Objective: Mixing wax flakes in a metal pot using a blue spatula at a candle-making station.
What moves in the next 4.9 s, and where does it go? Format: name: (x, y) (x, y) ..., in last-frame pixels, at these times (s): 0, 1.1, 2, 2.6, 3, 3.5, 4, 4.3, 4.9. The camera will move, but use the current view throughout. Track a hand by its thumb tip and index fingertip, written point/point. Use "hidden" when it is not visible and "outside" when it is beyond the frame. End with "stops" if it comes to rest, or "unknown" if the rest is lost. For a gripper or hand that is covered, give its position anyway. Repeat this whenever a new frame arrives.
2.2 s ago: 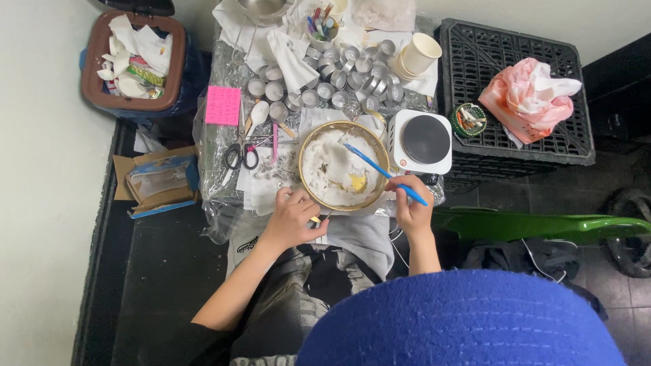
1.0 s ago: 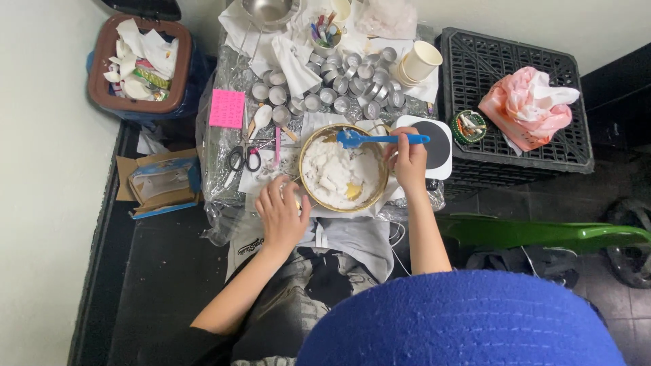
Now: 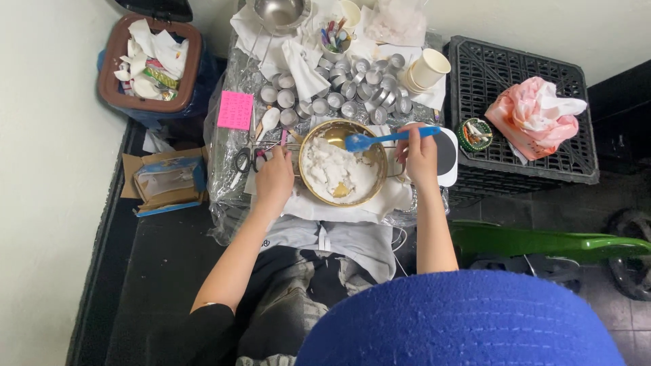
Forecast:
blue silicone spatula: (392, 137) (370, 167) (387, 179) (415, 171) (420, 169) (407, 162) (380, 146) (365, 182) (416, 181)
gold metal pot of wax flakes: (343, 164) (344, 167) (346, 168) (353, 177) (351, 181) (354, 182) (355, 185) (354, 185) (350, 183)
left hand: (291, 155)/(283, 149) (294, 139)/(286, 141) (296, 184)/(286, 182) (334, 236)/(323, 240) (364, 208)/(353, 210) (327, 129)/(329, 123) (324, 136)/(325, 129) (323, 135)/(323, 132) (297, 171)/(298, 163)
right hand: (413, 128)/(402, 132) (395, 162)/(383, 169) (399, 177)/(393, 179) (429, 166)/(424, 168) (432, 160)/(426, 166) (419, 156)/(414, 157) (390, 137)/(382, 141) (378, 175)/(371, 179) (426, 179)/(421, 180)

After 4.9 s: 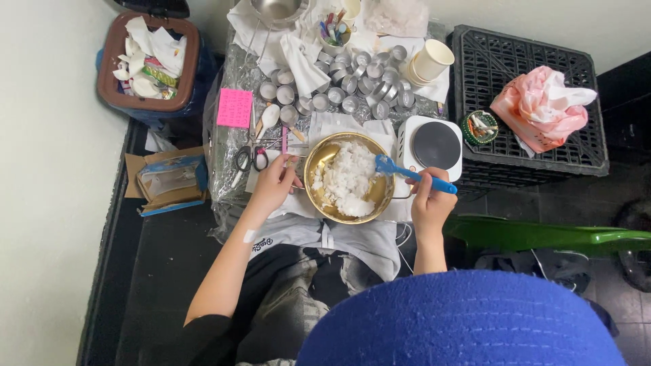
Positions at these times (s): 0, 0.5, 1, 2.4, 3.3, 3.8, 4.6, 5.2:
blue silicone spatula: (415, 175) (403, 173) (389, 197) (383, 161) (401, 167) (409, 181) (397, 169) (403, 163)
left hand: (294, 167)/(295, 159) (294, 171)/(291, 158) (294, 174)/(292, 160) (296, 174)/(294, 158) (297, 171)/(295, 163) (294, 167)/(302, 174) (322, 220)/(324, 221) (320, 218)/(315, 209)
right hand: (426, 173)/(421, 174) (409, 166)/(406, 169) (396, 186)/(393, 191) (383, 161)/(384, 161) (406, 173)/(407, 169) (417, 176)/(411, 177) (403, 166)/(404, 167) (410, 150)/(408, 156)

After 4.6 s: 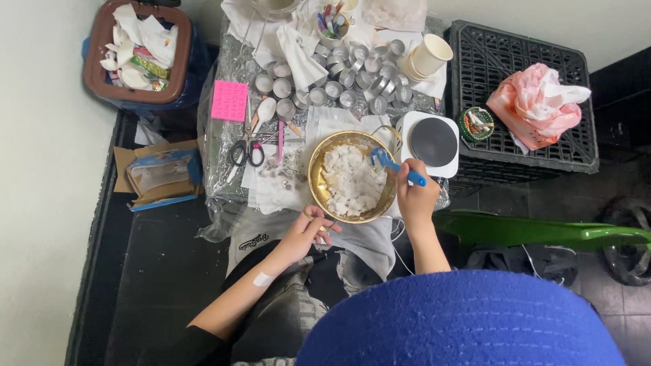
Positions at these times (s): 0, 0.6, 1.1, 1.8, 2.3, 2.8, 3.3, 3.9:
blue silicone spatula: (398, 168) (404, 161) (394, 149) (394, 144) (385, 150) (380, 160) (359, 208) (368, 199)
gold metal pot of wax flakes: (352, 177) (352, 176) (351, 171) (347, 167) stops
left hand: (320, 217)/(323, 218) (319, 215)/(314, 206) (318, 211)/(307, 196) (309, 201)/(302, 189) (306, 191)/(301, 178) (306, 193)/(300, 176) (300, 177)/(302, 174) (302, 183)/(303, 181)
right hand: (404, 164)/(405, 165) (411, 148)/(409, 154) (402, 136)/(399, 143) (400, 129)/(398, 133) (385, 143)/(389, 148) (382, 165)/(384, 162) (356, 228)/(361, 220) (373, 207)/(373, 206)

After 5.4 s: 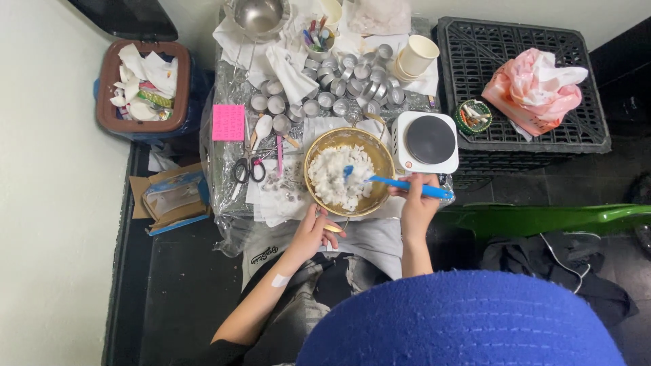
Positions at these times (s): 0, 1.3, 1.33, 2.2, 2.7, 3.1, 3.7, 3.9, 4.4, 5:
blue silicone spatula: (397, 183) (386, 173) (384, 174) (363, 205) (384, 181) (386, 195) (391, 182) (368, 171) (356, 206) (375, 179)
left hand: (323, 215)/(326, 214) (293, 183)/(292, 179) (298, 186)/(290, 177) (288, 163)/(287, 165) (288, 172)/(290, 174) (296, 191)/(294, 190) (298, 207)/(293, 200) stops
right hand: (417, 175)/(413, 181) (389, 175)/(391, 174) (383, 179)/(386, 177) (364, 216)/(367, 211) (389, 177)/(391, 178) (386, 199)/(388, 199) (401, 177)/(398, 181) (370, 177)/(370, 177) (358, 209)/(359, 212) (382, 178)/(378, 179)

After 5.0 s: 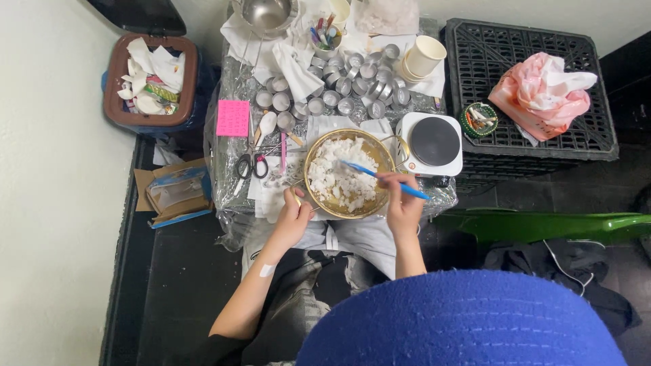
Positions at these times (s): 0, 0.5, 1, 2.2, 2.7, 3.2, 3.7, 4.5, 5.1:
blue silicone spatula: (384, 180) (396, 175) (382, 216) (356, 206) (355, 181) (369, 170) (396, 214) (361, 181) (372, 192)
right hand: (392, 180)/(388, 181) (397, 175)/(393, 176) (377, 220)/(375, 217) (355, 210)/(354, 211) (354, 183)/(353, 184) (369, 174)/(367, 172) (395, 215)/(392, 219) (363, 177)/(361, 186) (386, 182)/(379, 193)

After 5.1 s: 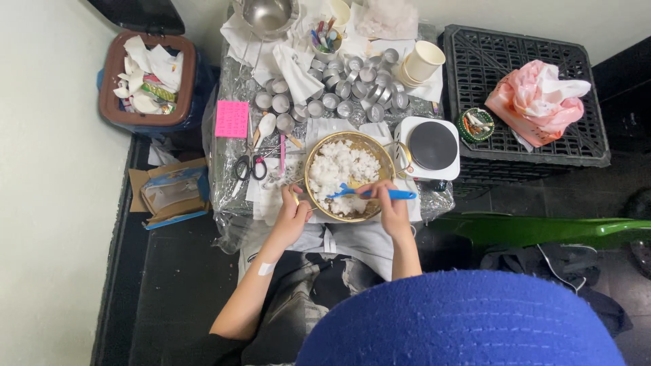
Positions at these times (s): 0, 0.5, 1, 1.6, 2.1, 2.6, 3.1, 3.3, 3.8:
blue silicone spatula: (373, 193) (360, 170) (399, 200) (386, 175) (412, 170) (389, 183) (387, 196) stops
right hand: (388, 183)/(380, 194) (362, 170)/(366, 169) (407, 186)/(403, 194) (391, 173)/(387, 175) (415, 164)/(414, 167) (401, 177)/(402, 170) (403, 189)/(415, 163) (412, 186)/(424, 160) (421, 191)/(428, 163)

